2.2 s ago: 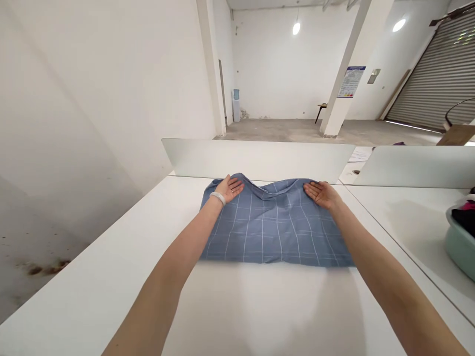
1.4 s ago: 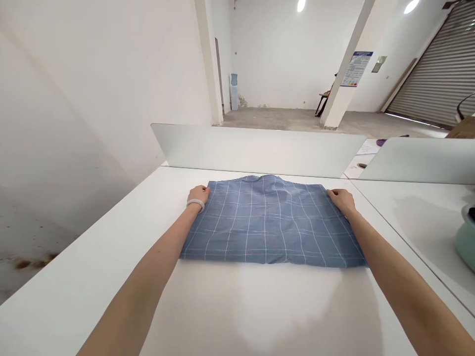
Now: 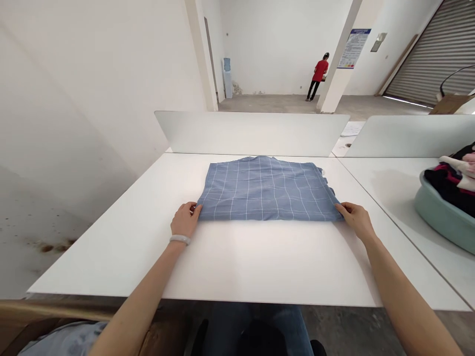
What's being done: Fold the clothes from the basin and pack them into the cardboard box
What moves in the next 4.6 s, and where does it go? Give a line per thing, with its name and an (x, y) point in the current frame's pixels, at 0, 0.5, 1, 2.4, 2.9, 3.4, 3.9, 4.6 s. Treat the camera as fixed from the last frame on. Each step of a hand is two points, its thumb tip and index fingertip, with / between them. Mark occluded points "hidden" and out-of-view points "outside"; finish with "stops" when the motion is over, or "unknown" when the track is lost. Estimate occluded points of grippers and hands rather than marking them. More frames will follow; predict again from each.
blue checked shirt: (267, 191) (267, 192) (266, 196) (262, 197) (261, 199) (262, 201) (261, 202) (258, 203)
left hand: (199, 205)/(198, 209) (195, 208)/(196, 212) (198, 203)/(195, 219) (208, 184)/(202, 191) (210, 175)/(207, 178) (211, 165)/(207, 169) (213, 166)/(211, 169) (275, 171)/(267, 164)
right hand: (336, 205)/(338, 213) (342, 209)/(341, 216) (343, 202)/(343, 211) (322, 180)/(325, 185) (320, 177)/(319, 180) (317, 167)/(317, 171) (312, 169)/(312, 171) (310, 171)/(314, 171)

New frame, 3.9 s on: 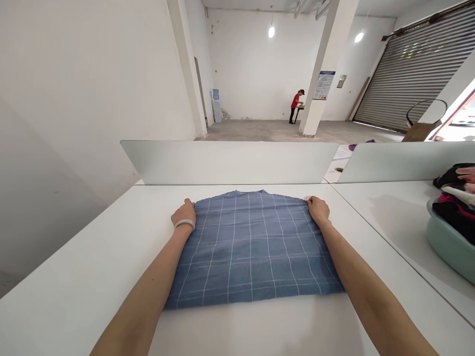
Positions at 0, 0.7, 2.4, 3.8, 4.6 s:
blue checked shirt: (252, 247) (249, 248) (263, 248) (212, 255) (191, 263)
left hand: (192, 203)/(190, 206) (267, 207)/(257, 197) (292, 262)/(272, 239) (282, 342)/(261, 294) outside/(235, 319)

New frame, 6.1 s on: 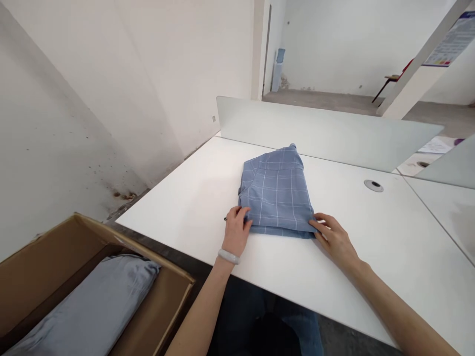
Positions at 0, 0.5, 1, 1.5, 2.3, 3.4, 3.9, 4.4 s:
blue checked shirt: (276, 195) (286, 197) (286, 196) (285, 197) (290, 204) (292, 210) (290, 207) (296, 212)
left hand: (248, 220)/(251, 211) (249, 227)/(253, 205) (248, 228)/(259, 213) (246, 235)/(254, 234) (247, 233)/(253, 234) (326, 277)/(335, 271) (354, 292)/(353, 264) (325, 275)/(326, 251)
right hand: (319, 230)/(307, 222) (329, 233)/(318, 231) (332, 237)/(329, 236) (333, 240)/(332, 240) (336, 254)/(343, 260) (315, 154)/(315, 162) (319, 163)/(321, 155) (316, 188)/(319, 179)

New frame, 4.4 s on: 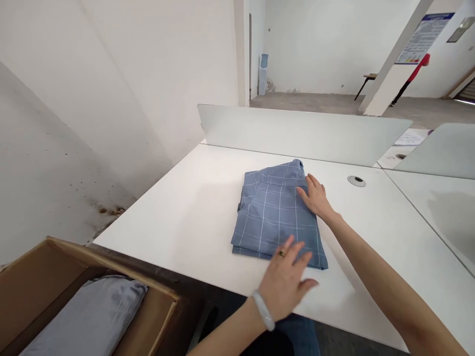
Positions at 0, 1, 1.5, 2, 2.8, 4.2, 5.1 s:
blue checked shirt: (278, 215) (276, 218) (278, 228) (283, 236) (226, 294) outside outside
left hand: (308, 278)/(308, 252) (241, 255)/(244, 252) (223, 252)/(218, 237) (258, 215)/(253, 210) (177, 307)/(176, 257) outside outside
right hand: (297, 189)/(301, 179) (319, 248)/(315, 246) (317, 251)/(327, 252) (311, 210)/(309, 211) (255, 213)/(255, 211) outside outside

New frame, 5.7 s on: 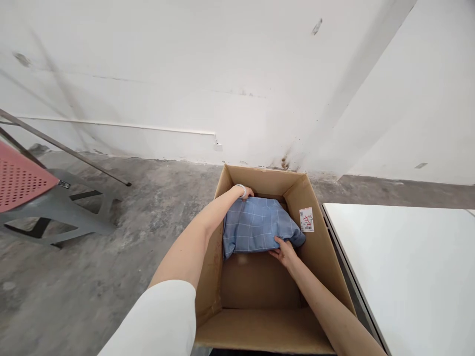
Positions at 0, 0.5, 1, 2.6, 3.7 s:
blue checked shirt: (258, 225) (261, 220) (261, 220) (303, 238) hidden
left hand: (252, 202)/(252, 199) (250, 195)/(255, 193) (251, 214)/(249, 204) outside unknown
right hand: (274, 237)/(277, 235) (276, 238)/(281, 237) (286, 229)/(284, 230) outside unknown

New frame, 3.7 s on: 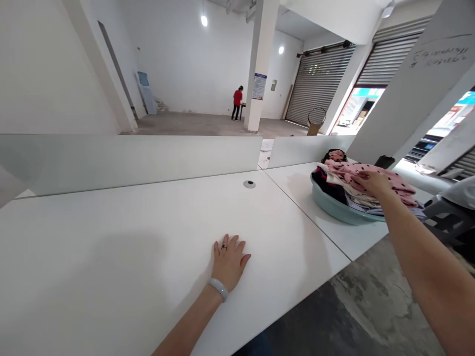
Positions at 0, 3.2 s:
pink sweater with black dashes: (370, 179) (301, 207)
left hand: (246, 253)/(245, 245) (381, 49)/(391, 41)
right hand: (353, 177)/(359, 175) (395, 15)/(353, 41)

